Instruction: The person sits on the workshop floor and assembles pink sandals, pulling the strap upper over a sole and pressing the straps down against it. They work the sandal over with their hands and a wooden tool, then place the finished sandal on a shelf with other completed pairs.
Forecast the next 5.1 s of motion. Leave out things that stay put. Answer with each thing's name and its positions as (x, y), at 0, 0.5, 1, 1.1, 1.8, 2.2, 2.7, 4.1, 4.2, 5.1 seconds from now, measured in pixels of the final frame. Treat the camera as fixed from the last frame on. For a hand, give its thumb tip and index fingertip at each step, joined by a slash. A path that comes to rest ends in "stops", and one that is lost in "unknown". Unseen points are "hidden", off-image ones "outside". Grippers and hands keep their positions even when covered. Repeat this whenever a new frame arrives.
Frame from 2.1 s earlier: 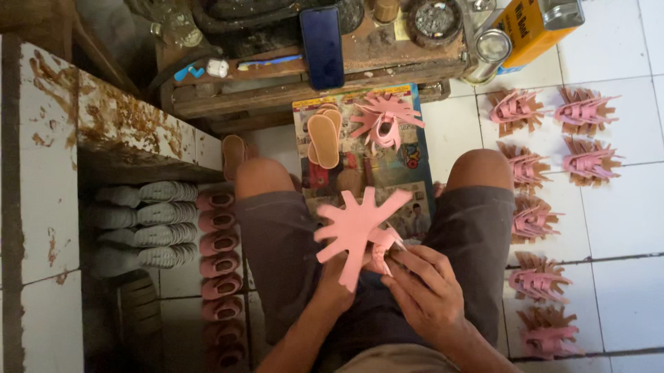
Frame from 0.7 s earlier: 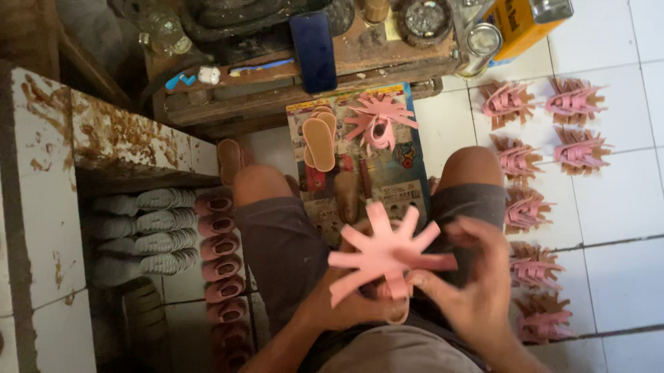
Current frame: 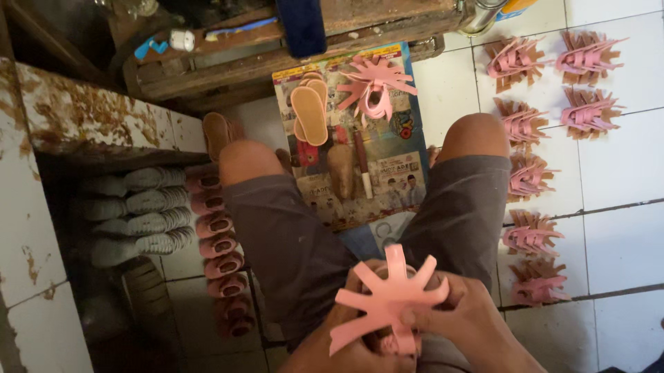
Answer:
pink strap sandal on a wooden last: (395, 311) (394, 339) (392, 337) (390, 335) (389, 336) (387, 335) (378, 338) (358, 370) (358, 366) (435, 337)
left hand: (338, 346)/(333, 286) outside/(325, 323) (376, 328)/(377, 301) (377, 332)/(376, 313) (384, 347)/(382, 308) (380, 340)/(380, 304) (370, 342)/(363, 298) (356, 356)/(350, 321) (349, 354)/(352, 315) (394, 328)/(392, 326)
right hand: (409, 311)/(404, 289) (400, 344)/(390, 301) (402, 346)/(391, 299) (402, 346)/(386, 301) (398, 349)/(380, 303) (396, 348)/(374, 303) (396, 356)/(377, 290) (391, 361)/(316, 308) (385, 358)/(335, 272) (465, 334)/(432, 290)

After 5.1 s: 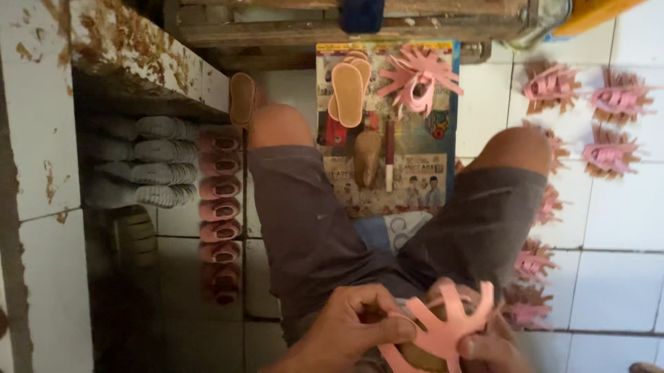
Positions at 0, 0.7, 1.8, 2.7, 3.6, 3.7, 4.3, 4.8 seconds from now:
pink strap sandal on a wooden last: (441, 337) (396, 314) (441, 365) (402, 332) (404, 341) (404, 343) (407, 340) (400, 372)
left hand: (405, 319)/(402, 318) (364, 289)/(380, 283) (412, 356)/(438, 302) (396, 326)/(389, 301) (400, 351)/(401, 308) (399, 349)/(398, 308) (399, 346)/(399, 310) (399, 358)/(412, 360)
right hand: (471, 339)/(440, 291) (414, 307)/(394, 260) (518, 367)/(452, 349) (423, 311)/(406, 271) (405, 296)/(411, 304) (417, 296)/(411, 285) (420, 319)/(422, 299) outside

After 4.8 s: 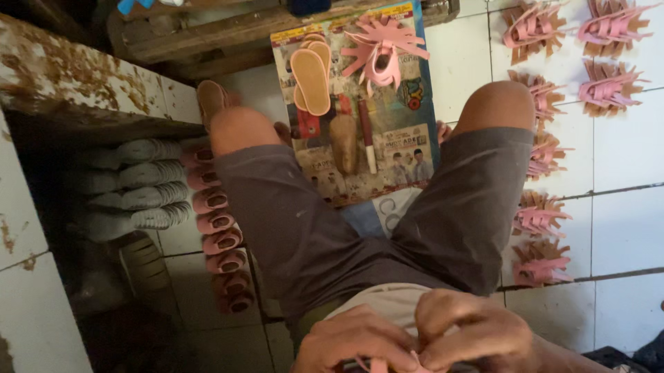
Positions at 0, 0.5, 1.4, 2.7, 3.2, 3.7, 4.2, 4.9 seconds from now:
pink strap sandal on a wooden last: (392, 365) (378, 326) (382, 363) (410, 357) (416, 328) (424, 348) (402, 336) (410, 358)
left hand: (385, 352)/(404, 349) (359, 319)/(361, 287) (371, 355)/(376, 310) (407, 372)/(391, 283) (393, 333)/(390, 312) (405, 329)/(450, 268) (381, 321)/(383, 323) (400, 340)/(416, 299)
right hand: outside/(428, 361) (419, 306)/(388, 288) (409, 347)/(310, 286) (437, 356)/(361, 260) (441, 337)/(420, 289) (459, 356)/(423, 292) (427, 351)/(405, 253) outside/(417, 276)

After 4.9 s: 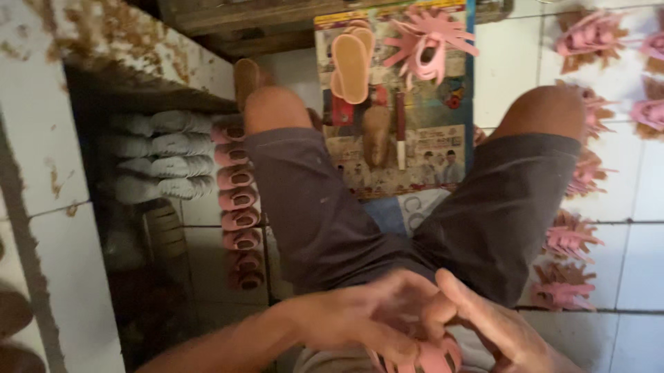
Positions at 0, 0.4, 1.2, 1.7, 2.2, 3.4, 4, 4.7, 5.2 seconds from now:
pink strap sandal on a wooden last: (423, 355) (402, 305) (406, 185) (390, 200) (389, 190) (310, 172) (320, 179) stops
left hand: (416, 336)/(435, 298) (404, 313)/(415, 279) (388, 179)/(404, 166) (372, 199)/(374, 172) (374, 201)/(381, 181) (317, 176)/(300, 173) (317, 176)/(307, 174) (319, 180)/(312, 174) (319, 183)/(313, 175)
right hand: outside/(442, 274) (420, 301)/(428, 223) (424, 223)/(453, 179) (406, 249)/(429, 207) (410, 221)/(432, 186) (313, 177)/(304, 160) (315, 165)/(316, 161) (316, 171)/(318, 163) (328, 168)/(323, 163)

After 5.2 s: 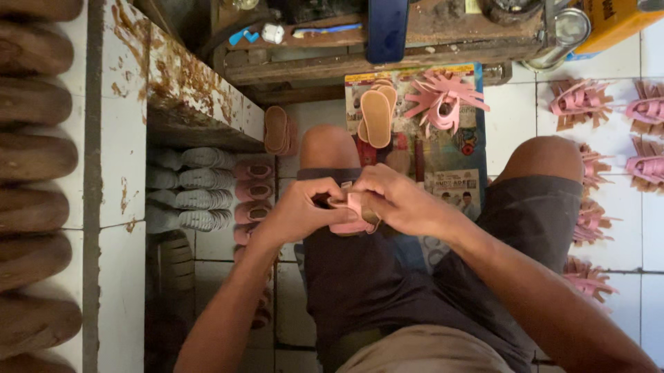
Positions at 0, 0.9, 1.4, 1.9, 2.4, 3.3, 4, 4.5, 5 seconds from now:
pink strap sandal on a wooden last: (353, 212) (351, 207) (365, 225) (371, 231) (386, 214) (382, 196) (365, 200) (357, 207) (358, 217)
left hand: (350, 213)/(343, 206) (352, 224)/(347, 208) (360, 252)/(353, 223) (361, 258)/(348, 249) (361, 241)/(346, 236) (346, 227)/(387, 215) (351, 230)/(336, 221) (349, 233)/(337, 224) (354, 237)/(348, 228)
right hand: (360, 199)/(355, 195) (357, 216)/(354, 178) (359, 248)/(364, 214) (364, 219)/(358, 209) (415, 206)/(374, 173) (362, 165)/(364, 171) (374, 213)/(366, 168) (350, 192)/(344, 185) (370, 222)/(347, 209)

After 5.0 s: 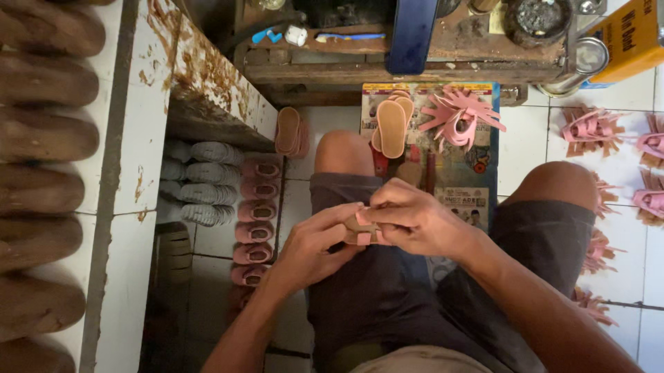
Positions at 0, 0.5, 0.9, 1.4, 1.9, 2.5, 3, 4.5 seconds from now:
pink strap sandal on a wooden last: (369, 226) (378, 217) (432, 195) (427, 201) (408, 175) (381, 189) (384, 192) (390, 204)
left hand: (364, 246)/(359, 237) (371, 242)/(355, 235) (422, 250)/(387, 200) (418, 232)/(405, 178) (401, 203)/(384, 147) (360, 170)/(391, 160) (359, 171)/(392, 162) (365, 184)/(389, 176)
right hand: (381, 232)/(360, 217) (410, 224)/(401, 199) (420, 242)/(448, 177) (433, 234)/(443, 177) (411, 247)/(433, 185) (436, 231)/(448, 189) (425, 230)/(430, 204) (409, 254)/(440, 189)

